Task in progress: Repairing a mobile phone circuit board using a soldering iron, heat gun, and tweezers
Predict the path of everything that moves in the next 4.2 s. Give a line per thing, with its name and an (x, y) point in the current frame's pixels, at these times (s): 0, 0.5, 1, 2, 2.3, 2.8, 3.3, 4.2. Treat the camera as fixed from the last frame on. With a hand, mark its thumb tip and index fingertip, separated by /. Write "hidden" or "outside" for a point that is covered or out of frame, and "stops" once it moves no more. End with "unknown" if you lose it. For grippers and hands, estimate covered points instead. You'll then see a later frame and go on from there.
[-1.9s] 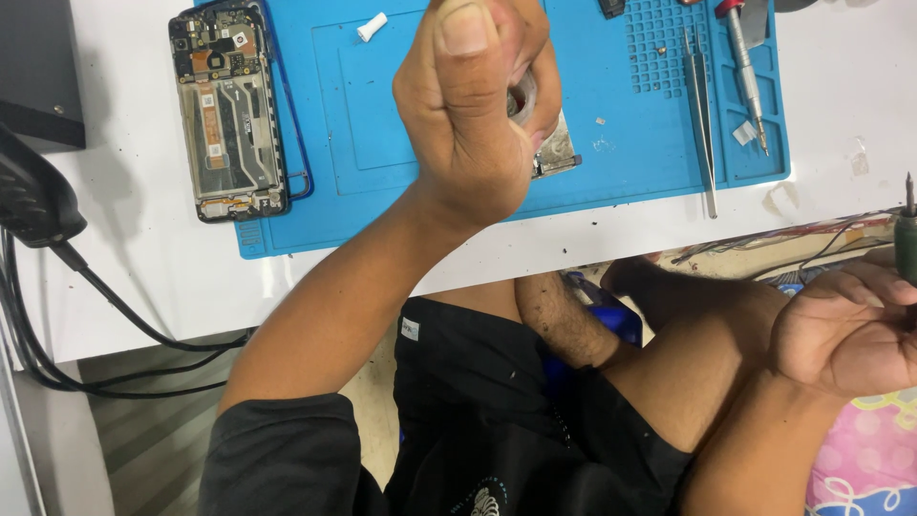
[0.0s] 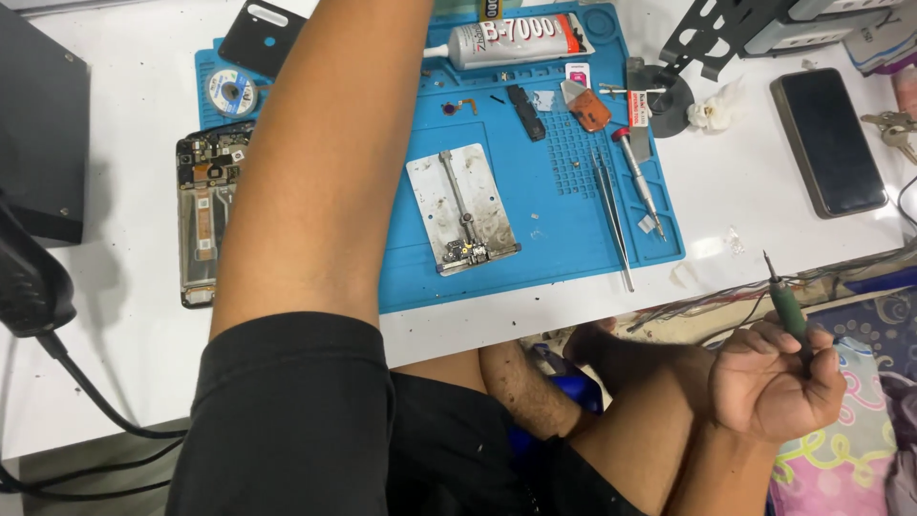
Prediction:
green-handled soldering iron: (789, 312) (786, 308) (758, 298) (533, 323) (517, 340) stops
right hand: (827, 357)/(824, 344) (824, 352)/(823, 342) (802, 366)/(805, 337) (521, 314)/(534, 300) (498, 321)/(521, 322) (499, 321)/(523, 321) (500, 321)/(520, 327) (496, 318)/(515, 323)

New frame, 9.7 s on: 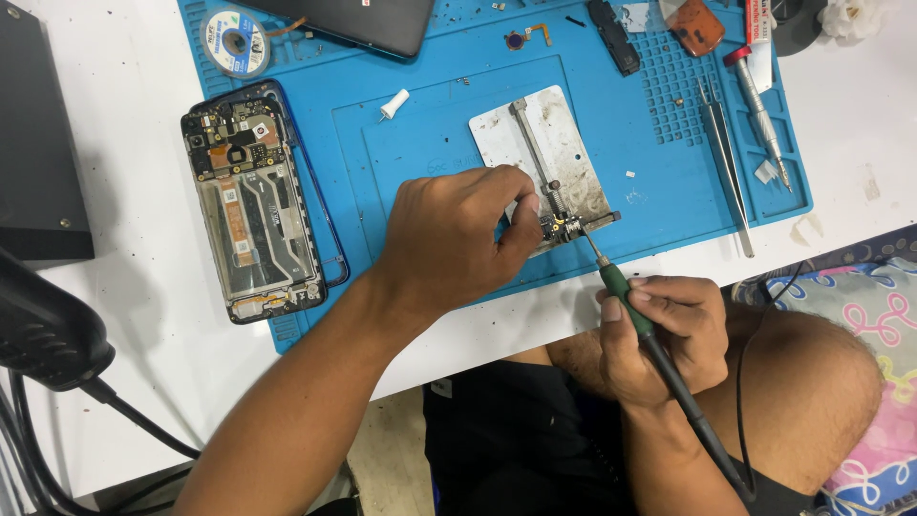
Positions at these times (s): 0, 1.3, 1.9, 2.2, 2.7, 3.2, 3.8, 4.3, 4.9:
green-handled soldering iron: (640, 325) (629, 335) (618, 339) stops
right hand: (612, 297)/(637, 300) (603, 313)/(624, 313) (591, 311)/(615, 315) (585, 310)/(608, 319) (596, 308)/(613, 324) (591, 308)/(611, 322) stops

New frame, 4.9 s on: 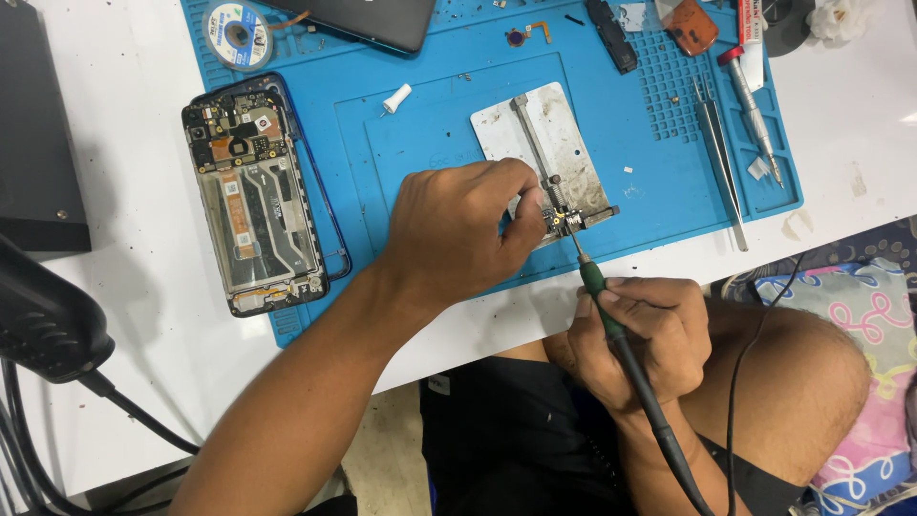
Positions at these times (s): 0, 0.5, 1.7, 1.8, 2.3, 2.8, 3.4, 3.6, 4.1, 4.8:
green-handled soldering iron: (612, 327) (611, 326) (710, 177) (701, 172) (689, 165) stops
left hand: (530, 190)/(523, 203) (526, 189)/(522, 202) (511, 176)/(512, 192) stops
right hand: (587, 292)/(607, 306) (587, 294)/(607, 308) (699, 183)/(729, 152) (687, 178)/(713, 140) (671, 168)/(692, 115) (665, 170)/(684, 115) stops

